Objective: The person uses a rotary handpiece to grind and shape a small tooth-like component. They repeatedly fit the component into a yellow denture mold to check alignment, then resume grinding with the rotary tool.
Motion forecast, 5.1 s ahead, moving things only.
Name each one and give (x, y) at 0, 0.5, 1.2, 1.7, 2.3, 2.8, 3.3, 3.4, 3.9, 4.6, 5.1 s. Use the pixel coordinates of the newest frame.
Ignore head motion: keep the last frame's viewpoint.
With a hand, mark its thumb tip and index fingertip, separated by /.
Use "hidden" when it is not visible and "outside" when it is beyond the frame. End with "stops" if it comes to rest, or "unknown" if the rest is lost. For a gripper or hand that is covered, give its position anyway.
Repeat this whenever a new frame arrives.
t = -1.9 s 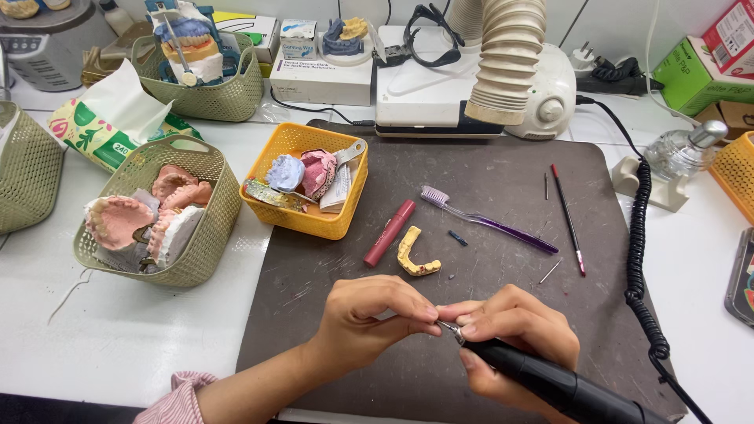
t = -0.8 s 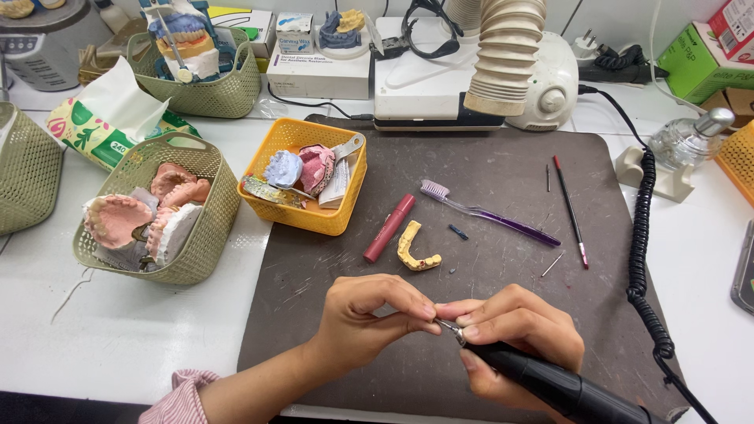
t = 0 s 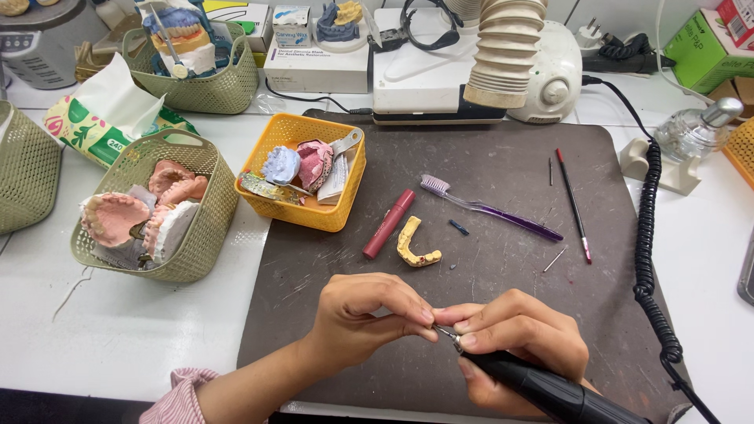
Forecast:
black rotary handpiece: (556, 393) (562, 388) (566, 388) (552, 396) (559, 398) (557, 397) (561, 399) (560, 399) (552, 402) (559, 390) (541, 399)
left hand: (431, 332)/(423, 319) (432, 334)/(423, 321) (431, 335)/(423, 322) (431, 332)/(423, 321) (431, 335)/(423, 322) (431, 333)/(422, 320) (427, 330)/(422, 315) (428, 329)/(423, 313) (426, 319)/(429, 312) (423, 311)/(427, 307) (421, 308)/(426, 303)

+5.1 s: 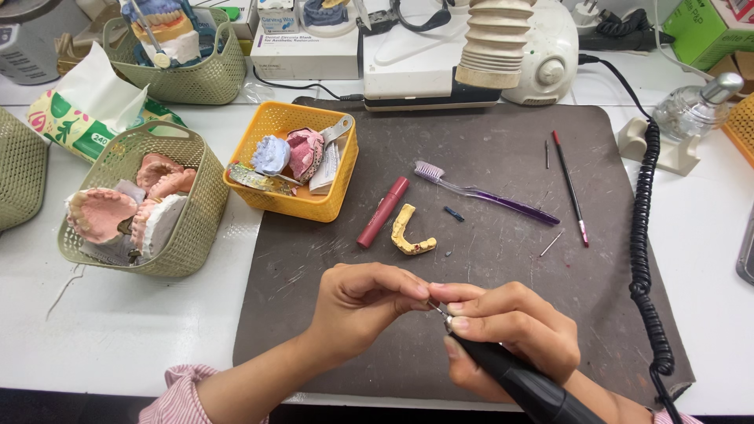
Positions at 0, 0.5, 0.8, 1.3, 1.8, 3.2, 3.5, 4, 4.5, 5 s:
black rotary handpiece: (537, 389) (537, 389) (554, 382) (569, 377) (550, 391) (540, 391) (539, 393) (545, 394) (536, 397) (539, 396)
right hand: (449, 329)/(463, 318) (449, 329)/(463, 320) (453, 333)/(469, 319) (465, 331)/(482, 316) (453, 337)/(472, 319) (449, 332)/(467, 316) (448, 333)/(466, 321) (451, 337)/(468, 322) (446, 333)/(460, 324) (450, 333)/(466, 321)

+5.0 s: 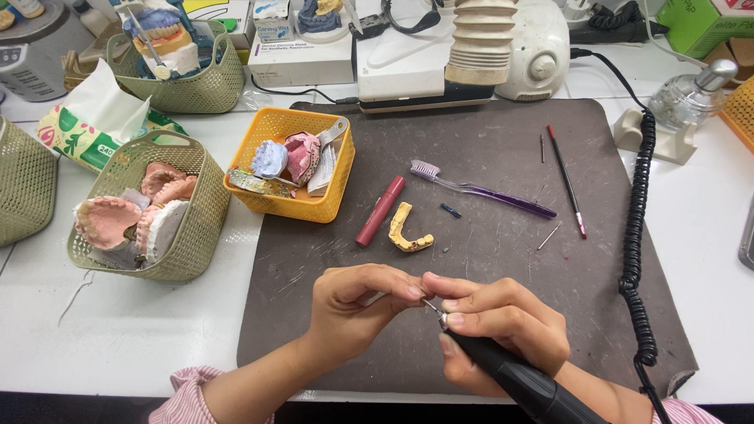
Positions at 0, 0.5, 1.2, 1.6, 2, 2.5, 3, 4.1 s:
black rotary handpiece: (529, 385) (529, 385) (531, 384) (531, 381) (530, 381) (528, 378) (540, 376) (579, 356)
small tooth-like component: (422, 298) (420, 297) (423, 294) (422, 292) (424, 291) (423, 288) (424, 287) (424, 275)
left hand: (411, 299)/(413, 295) (409, 296)/(412, 293) (410, 296)/(412, 291) (411, 294)/(413, 288) (413, 295)/(415, 288) (412, 292)/(415, 283) (412, 292)/(415, 282) (408, 283)/(422, 268)
right hand: (443, 326)/(456, 314) (440, 326)/(456, 315) (442, 328)/(458, 314) (442, 325)/(458, 312) (442, 323)/(459, 312) (440, 318)/(454, 308) (441, 321)/(455, 305) (479, 304)/(488, 290)

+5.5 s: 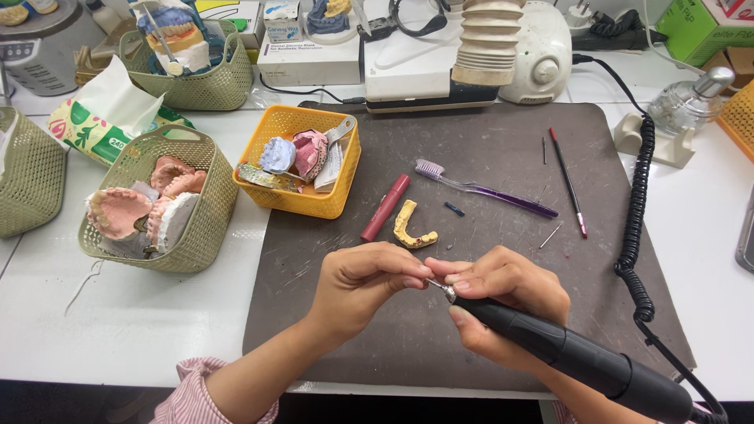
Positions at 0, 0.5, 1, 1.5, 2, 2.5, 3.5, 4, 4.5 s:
black rotary handpiece: (554, 344) (539, 358) (542, 357) (542, 360) (545, 361) (544, 362) (545, 368) stops

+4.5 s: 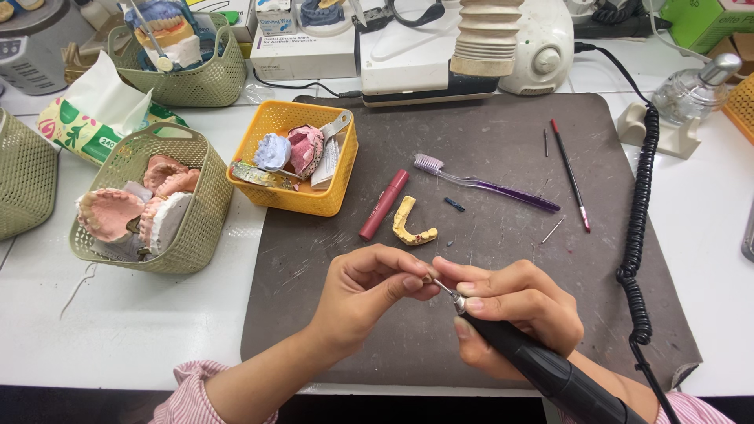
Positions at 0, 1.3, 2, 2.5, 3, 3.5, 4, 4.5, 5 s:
black rotary handpiece: (551, 372) (534, 375) (533, 376) (534, 377) (534, 376) (537, 376) (563, 363) (663, 289) (679, 284)
small tooth-like component: (428, 278) (428, 279) (430, 279) (430, 281) (428, 277) (429, 279) (434, 281) (419, 248) hidden
left hand: (413, 280)/(422, 269) (414, 280)/(423, 271) (417, 281)/(424, 273) (418, 284)/(423, 274) (416, 283)/(421, 273) (417, 283)/(422, 273) (418, 285)/(427, 272) (405, 256)/(413, 245) (422, 245)/(434, 230)
right hand: (453, 312)/(471, 298) (446, 311)/(464, 301) (448, 312)/(464, 302) (449, 312)/(464, 302) (448, 310)/(465, 301) (449, 313)/(466, 304) (469, 309)/(488, 292) (580, 231)/(575, 233) (582, 210)/(580, 213)

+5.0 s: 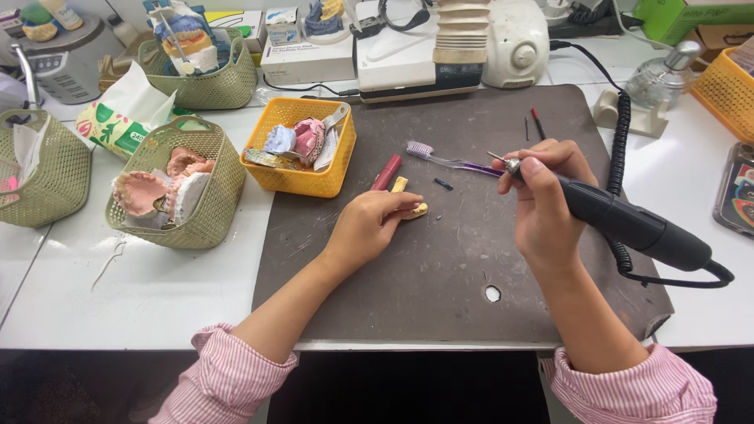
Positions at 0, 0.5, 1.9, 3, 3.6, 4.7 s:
black rotary handpiece: (613, 217) (621, 219) (629, 214) (643, 221) (640, 220) (553, 166)
left hand: (407, 213)/(417, 198) (401, 220)/(412, 208) (404, 232)/(402, 224) (405, 212)/(406, 208) (403, 218)/(405, 214) (399, 233)/(404, 231)
right hand: (533, 163)/(531, 166) (541, 164)/(539, 171) (549, 156)/(550, 164) (563, 161)/(560, 167) (559, 157)/(557, 165) (508, 135)/(508, 154)

